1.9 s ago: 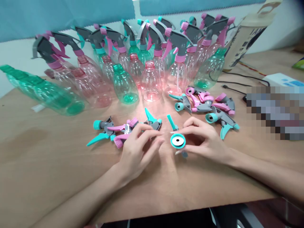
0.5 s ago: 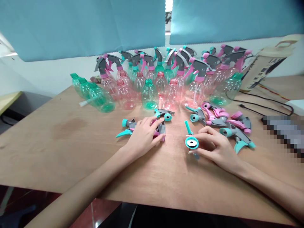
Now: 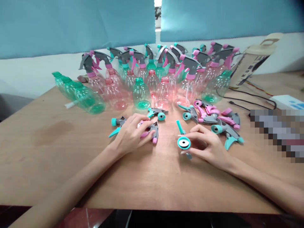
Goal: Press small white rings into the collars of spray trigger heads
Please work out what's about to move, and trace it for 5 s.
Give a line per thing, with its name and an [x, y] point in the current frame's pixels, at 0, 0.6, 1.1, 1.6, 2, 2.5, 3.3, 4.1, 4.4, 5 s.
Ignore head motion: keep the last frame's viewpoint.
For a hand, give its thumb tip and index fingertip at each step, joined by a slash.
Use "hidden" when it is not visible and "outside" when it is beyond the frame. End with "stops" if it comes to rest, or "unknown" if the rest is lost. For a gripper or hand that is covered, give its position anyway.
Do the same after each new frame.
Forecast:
teal and grey spray trigger head: [184, 140] [184, 143] [186, 146] [185, 146] [184, 145] [184, 145] [183, 146] [181, 149] [182, 146] [182, 139]
left hand: [155, 132]/[155, 126] [183, 158]/[187, 151] [184, 165]/[187, 155] [186, 165]/[186, 147] [183, 158]/[184, 146] [184, 163]/[188, 151] [183, 161]/[186, 148] [182, 162]/[183, 153] [181, 161]/[185, 149] [183, 157]/[184, 146]
right hand: [185, 150]/[181, 139] [185, 153]/[181, 142] [186, 156]/[182, 145] [185, 156]/[181, 145] [186, 153]/[181, 144] [186, 151]/[179, 142] [185, 152]/[178, 143] [187, 157]/[176, 146] [187, 155]/[177, 141] [187, 146]/[179, 136]

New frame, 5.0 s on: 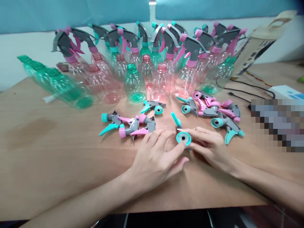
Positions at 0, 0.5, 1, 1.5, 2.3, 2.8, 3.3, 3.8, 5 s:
teal and grey spray trigger head: [183, 136] [177, 146] [161, 156] [130, 123] [129, 115] [130, 116] [127, 114] stops
teal and grey spray trigger head: [189, 106] [189, 106] [189, 106] [189, 106] [189, 106] [187, 106] [186, 128] [184, 127] [187, 127]
left hand: [184, 156]/[185, 144] [164, 152]/[163, 147] [153, 166]/[150, 158] [97, 167]/[99, 157] [133, 125]/[137, 123] [141, 118]/[143, 115] [190, 145]/[192, 131] [181, 143]/[187, 130] [181, 143]/[187, 129]
right hand: [187, 142]/[178, 132] [174, 159]/[167, 145] [155, 172]/[151, 159] [123, 138]/[122, 125] [216, 118]/[212, 110] [185, 114]/[183, 106] [191, 135]/[192, 128] [187, 137]/[185, 126] [185, 136]/[181, 120]

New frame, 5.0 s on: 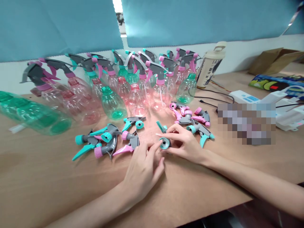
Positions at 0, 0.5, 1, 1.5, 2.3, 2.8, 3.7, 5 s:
small white ring: [165, 144] [164, 143] [164, 145] [164, 144] [164, 149] [164, 149] [164, 149] [164, 158]
left hand: [160, 158]/[163, 143] [160, 159]/[164, 142] [161, 159]/[166, 146] [160, 157]/[163, 145] [161, 159]/[164, 149] [161, 158]/[163, 147] [157, 152]/[161, 147] [160, 160]/[165, 161]
right hand: [163, 149]/[157, 135] [163, 148]/[159, 136] [164, 151]/[158, 139] [164, 150]/[159, 139] [164, 155]/[157, 144] [165, 152]/[159, 142] [165, 153]/[161, 143] [167, 145]/[166, 138]

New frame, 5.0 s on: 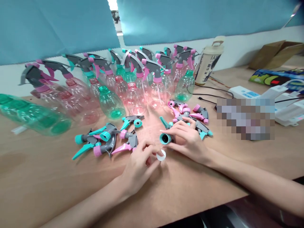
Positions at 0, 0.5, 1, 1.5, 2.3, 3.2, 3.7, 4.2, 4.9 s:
teal and grey spray trigger head: [167, 136] [165, 137] [165, 139] [165, 140] [162, 147] [163, 144] stops
small white ring: [161, 155] [154, 152] [152, 150] [157, 147] [160, 151] [162, 147] [165, 147] [166, 147] [167, 148]
left hand: [158, 157]/[163, 158] [158, 153]/[152, 157] [162, 152]/[151, 153] [159, 152]/[154, 152] [156, 150]/[159, 148] [160, 157]/[164, 154] [166, 163]/[165, 153] [171, 168]/[168, 155] [165, 166]/[167, 154]
right hand: [165, 143]/[164, 136] [165, 143]/[162, 136] [165, 145]/[162, 137] [164, 147]/[161, 139] [163, 157]/[159, 146] [163, 153]/[160, 143] [165, 151]/[160, 142] [165, 155]/[160, 145] [166, 153]/[161, 143]

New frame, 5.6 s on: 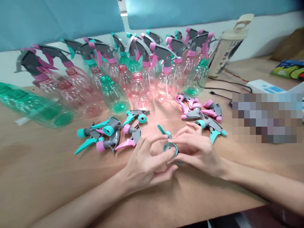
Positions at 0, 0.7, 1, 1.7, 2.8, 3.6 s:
teal and grey spray trigger head: [171, 146] [172, 144] [172, 145] [170, 149] [109, 135] [112, 129]
left hand: [172, 164]/[175, 154] [169, 162]/[169, 150] [168, 160]/[168, 149] [172, 167]/[169, 155] [133, 200]/[122, 221] [164, 161]/[168, 155]
right hand: [172, 154]/[168, 144] [172, 154]/[169, 141] [172, 154]/[169, 142] [172, 159]/[168, 148] [107, 155]/[108, 129] [188, 118]/[187, 110]

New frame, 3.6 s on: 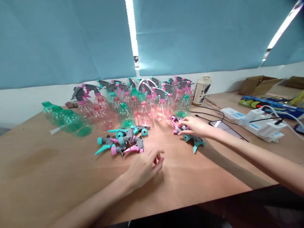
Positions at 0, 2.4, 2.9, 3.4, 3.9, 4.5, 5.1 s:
pink and grey spray trigger head: [175, 120] [173, 118] [174, 118] [176, 120] [180, 124] [162, 157] [164, 159]
right hand: [179, 132]/[178, 127] [175, 125]/[174, 125] [174, 119]/[175, 118] unknown

